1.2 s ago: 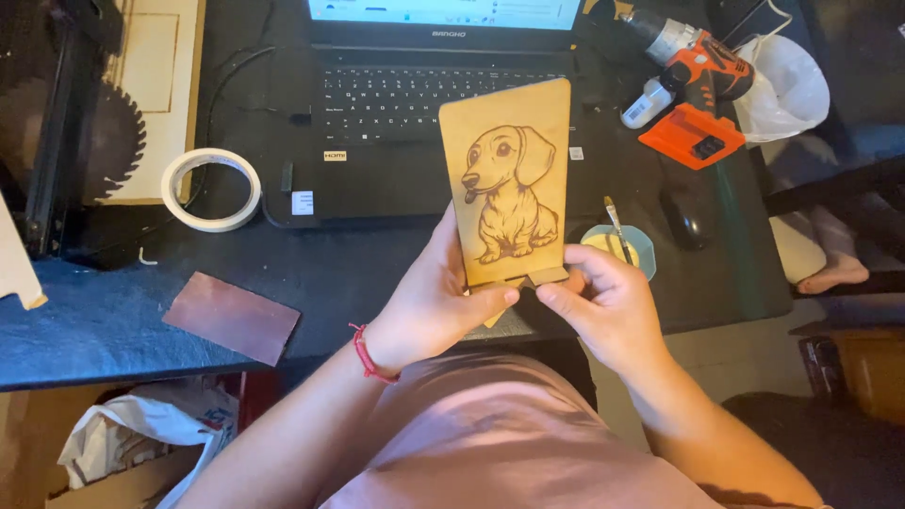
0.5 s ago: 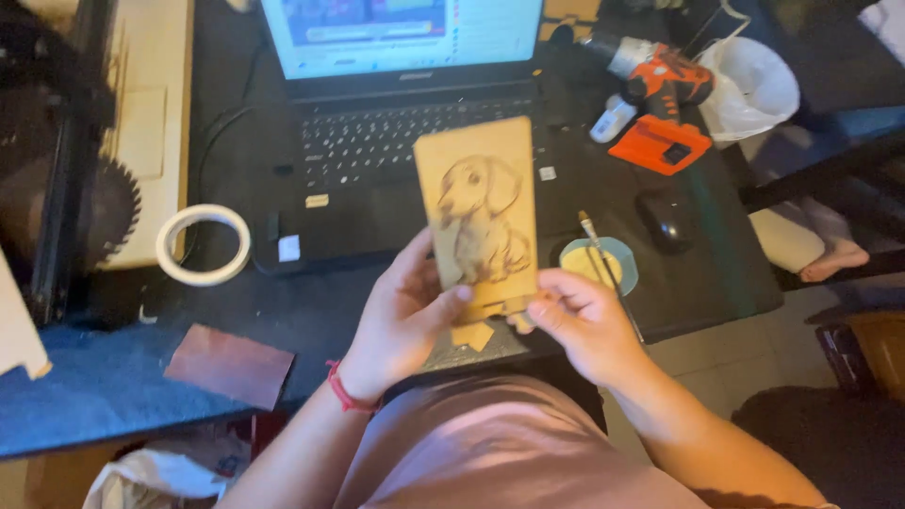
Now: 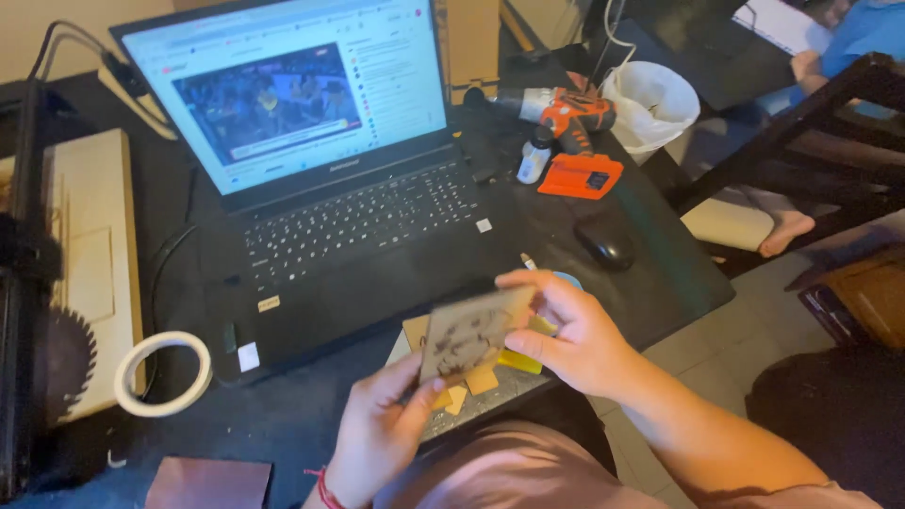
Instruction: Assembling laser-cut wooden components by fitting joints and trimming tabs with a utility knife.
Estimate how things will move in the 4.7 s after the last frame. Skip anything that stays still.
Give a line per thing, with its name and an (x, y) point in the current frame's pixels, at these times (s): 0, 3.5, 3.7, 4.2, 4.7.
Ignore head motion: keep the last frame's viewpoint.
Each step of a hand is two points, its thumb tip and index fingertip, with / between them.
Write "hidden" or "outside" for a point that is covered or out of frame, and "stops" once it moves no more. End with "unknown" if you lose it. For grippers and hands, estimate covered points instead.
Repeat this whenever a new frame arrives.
small plain notched wooden piece: (441, 379) (441, 379) (441, 379) (386, 396) (356, 434)
yellow utility knife: (515, 361) (515, 361) (515, 361) (481, 345) (463, 370)
left hand: (440, 380)/(456, 354) (427, 398)/(413, 364) (466, 404)/(413, 338) (414, 442)/(398, 371) (392, 457)/(321, 379)

